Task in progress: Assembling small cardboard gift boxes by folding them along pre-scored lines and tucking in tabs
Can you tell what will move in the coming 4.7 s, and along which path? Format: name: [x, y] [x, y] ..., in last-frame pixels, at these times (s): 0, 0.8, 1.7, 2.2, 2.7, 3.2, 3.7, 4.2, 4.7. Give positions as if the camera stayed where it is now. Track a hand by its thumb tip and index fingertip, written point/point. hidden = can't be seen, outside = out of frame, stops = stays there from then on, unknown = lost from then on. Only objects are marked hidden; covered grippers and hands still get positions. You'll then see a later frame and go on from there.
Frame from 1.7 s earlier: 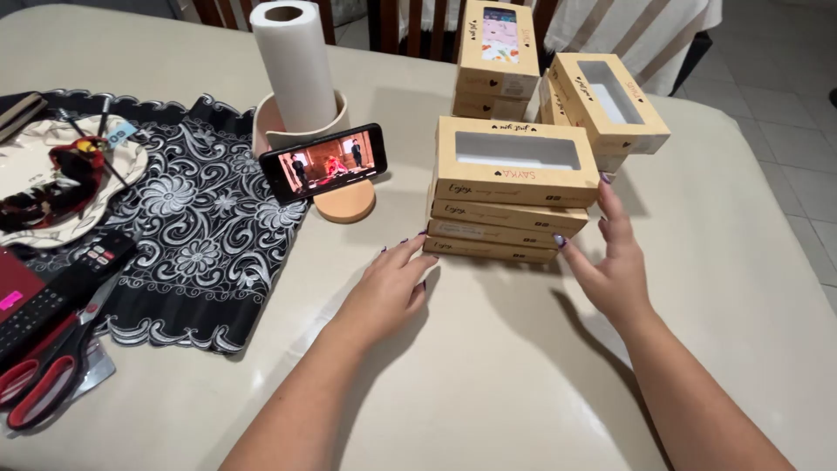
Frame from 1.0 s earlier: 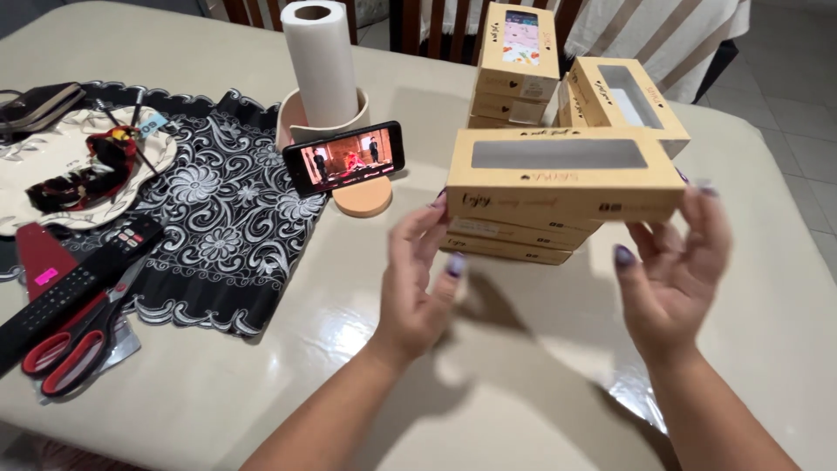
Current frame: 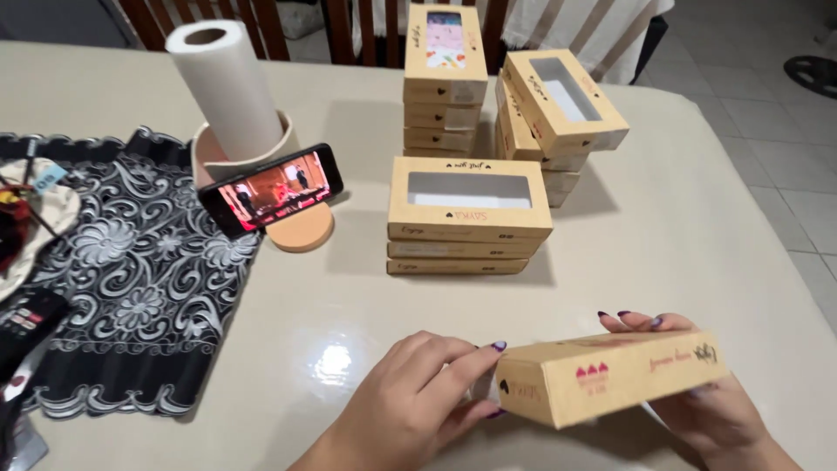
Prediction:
kraft cardboard gift box with window: [608, 375] [621, 375] [608, 377] [587, 347] [607, 355] [609, 360] [585, 341] [579, 342] [589, 347]
left hand: [498, 400]/[491, 350] [519, 386]/[515, 359] [515, 405]/[493, 364] [472, 354]/[456, 334] [472, 395]/[511, 368] [512, 405]/[523, 395] [462, 367]/[485, 317] [479, 350]/[413, 354] [506, 425]/[442, 403]
right hand: [675, 386]/[657, 332] [724, 374]/[666, 334] [734, 384]/[644, 332] [672, 376]/[649, 334] [689, 373]/[671, 334] [670, 396]/[660, 351] [652, 374]/[633, 333] [652, 378]/[633, 335] [674, 347]/[638, 327]

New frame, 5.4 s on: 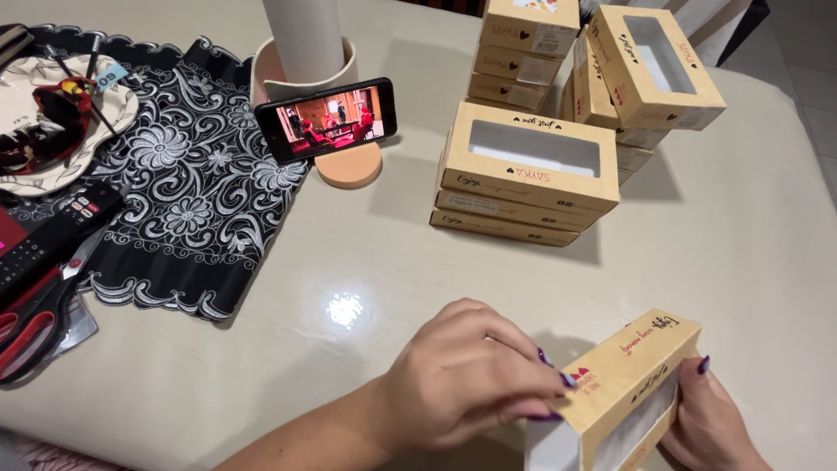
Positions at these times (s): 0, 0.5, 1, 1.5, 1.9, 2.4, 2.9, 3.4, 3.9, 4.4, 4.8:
kraft cardboard gift box with window: [621, 395] [633, 395] [629, 352] [626, 355] [646, 338] [619, 359] [630, 320] [607, 316] [562, 350] [546, 353] [533, 353]
left hand: [546, 406]/[559, 386] [540, 397]/[553, 388] [554, 457]/[568, 355] [545, 425]/[552, 433] [561, 416]/[593, 425] [564, 433]/[564, 406] [534, 365]/[530, 316] [527, 318]/[519, 274] [556, 366]/[574, 348] [546, 357]/[575, 337] [550, 347]/[583, 335]
right hand: [701, 355]/[641, 343] [720, 366]/[678, 335] [687, 340]/[649, 314] [660, 363]/[646, 322] [664, 343]/[642, 310] [656, 365]/[634, 331] [670, 361]/[681, 313] [665, 382]/[687, 346] [653, 424]/[691, 402] [648, 426]/[655, 385] [640, 425]/[642, 384]

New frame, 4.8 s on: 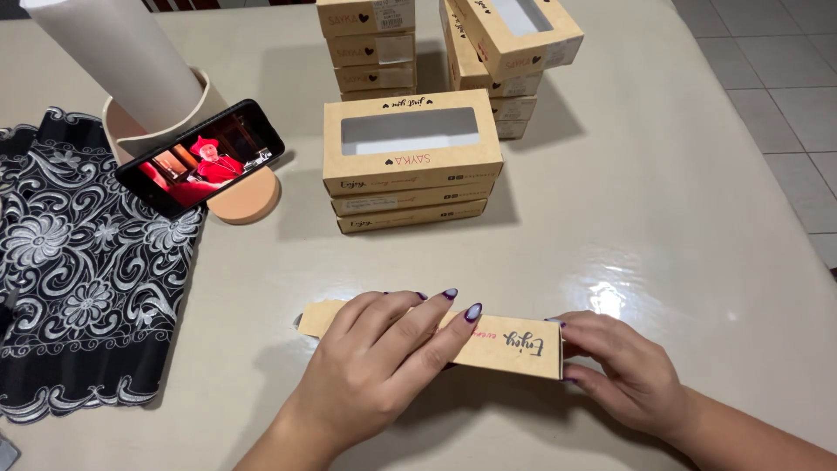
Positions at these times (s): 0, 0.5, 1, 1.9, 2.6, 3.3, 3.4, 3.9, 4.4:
kraft cardboard gift box with window: [445, 340] [443, 338] [444, 339] [443, 339] [447, 339] [448, 342] [445, 342] [453, 361] [453, 357]
left hand: [436, 339]/[467, 316] [441, 338]/[469, 317] [439, 339]/[474, 315] [439, 337]/[473, 316] [449, 338]/[478, 320] [454, 348]/[482, 324] [446, 344]/[479, 320] [459, 364]/[487, 339] [457, 357]/[486, 335]
right hand: [574, 371]/[564, 332] [571, 371]/[563, 328] [565, 372]/[566, 324] [567, 370]/[561, 327] [566, 375]/[555, 322] [567, 370]/[554, 319] [567, 372]/[554, 319] [586, 381]/[566, 336] [602, 374]/[578, 328]

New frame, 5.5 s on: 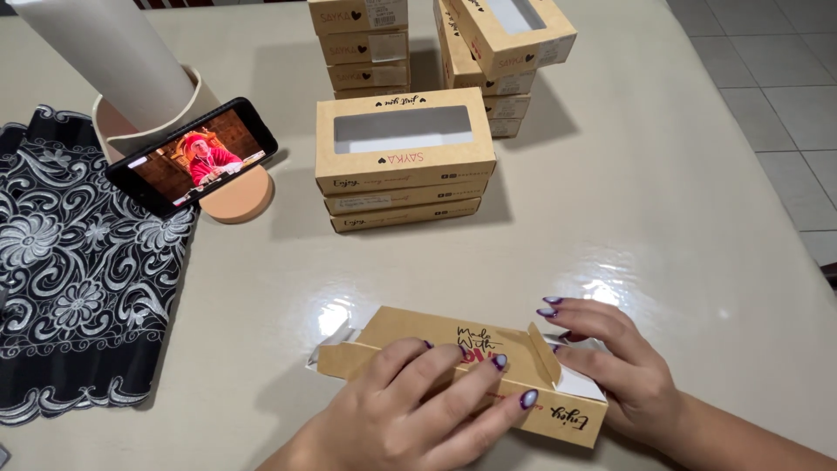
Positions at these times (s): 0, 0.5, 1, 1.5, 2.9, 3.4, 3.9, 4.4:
kraft cardboard gift box with window: [471, 370] [462, 368] [476, 362] [550, 373] [532, 349] [511, 344] [500, 337] [505, 340]
left hand: [507, 399]/[516, 395] [490, 394]/[511, 386] [494, 398]/[511, 390] outside/[534, 450] [467, 403]/[485, 371] [460, 402]/[489, 393] [436, 369]/[450, 350] [442, 403]/[453, 409]
right hand: [569, 382]/[551, 352] [568, 388]/[547, 364] [578, 361]/[586, 298] [617, 424]/[604, 334] [642, 438]/[599, 348] [607, 408]/[626, 387] [566, 419]/[598, 333] [598, 411]/[679, 330]

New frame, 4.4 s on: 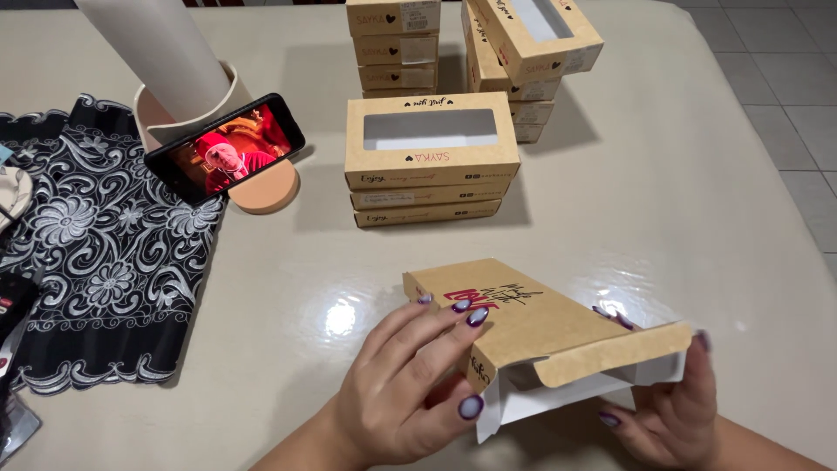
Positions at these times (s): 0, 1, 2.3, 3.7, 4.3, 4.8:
kraft cardboard gift box with window: [526, 336] [530, 335] [552, 375] [574, 405] [568, 374] [570, 323]
left hand: [467, 389]/[481, 392] [509, 386]/[521, 406] [536, 459]/[489, 365] [502, 452]/[519, 392] [504, 466]/[537, 447] [539, 441]/[553, 435]
right hand: [612, 415]/[698, 337] [632, 408]/[687, 412] [663, 451]/[652, 360] [697, 469]/[646, 379] [772, 435]/[674, 389] [624, 361]/[614, 280]

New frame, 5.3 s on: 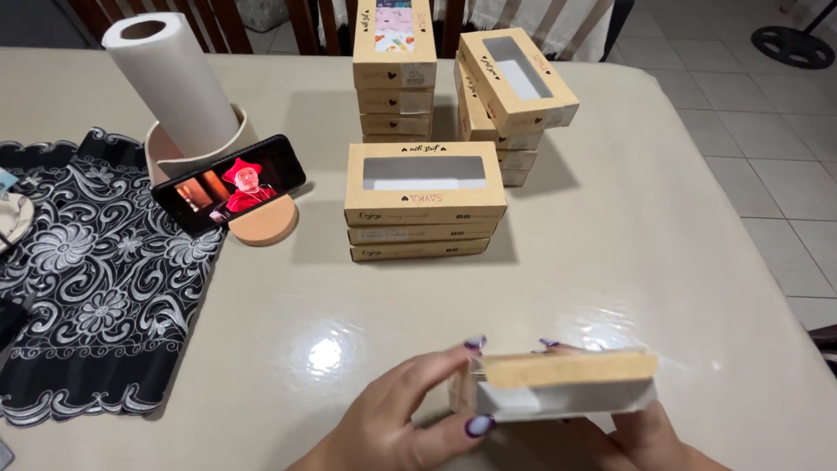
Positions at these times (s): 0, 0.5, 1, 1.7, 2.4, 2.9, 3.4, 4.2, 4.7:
kraft cardboard gift box with window: [556, 389] [561, 417] [558, 391] [546, 417] [546, 416] [543, 417] [534, 394] [532, 382] [551, 417]
left hand: [474, 435]/[469, 347] [482, 446]/[481, 383] [485, 428]/[467, 372] [487, 453]/[495, 435] [475, 442]/[489, 420] [484, 444]/[489, 429] [496, 459]/[504, 450] [496, 461]/[499, 433] [473, 440]/[490, 413]
right hand: [583, 423]/[592, 347] [638, 449]/[599, 386] [585, 435]/[621, 364] [655, 437]/[597, 398] [654, 470]/[630, 415] [648, 462]/[622, 428] [644, 449]/[603, 402] [641, 455]/[618, 419] [644, 414]/[619, 377]

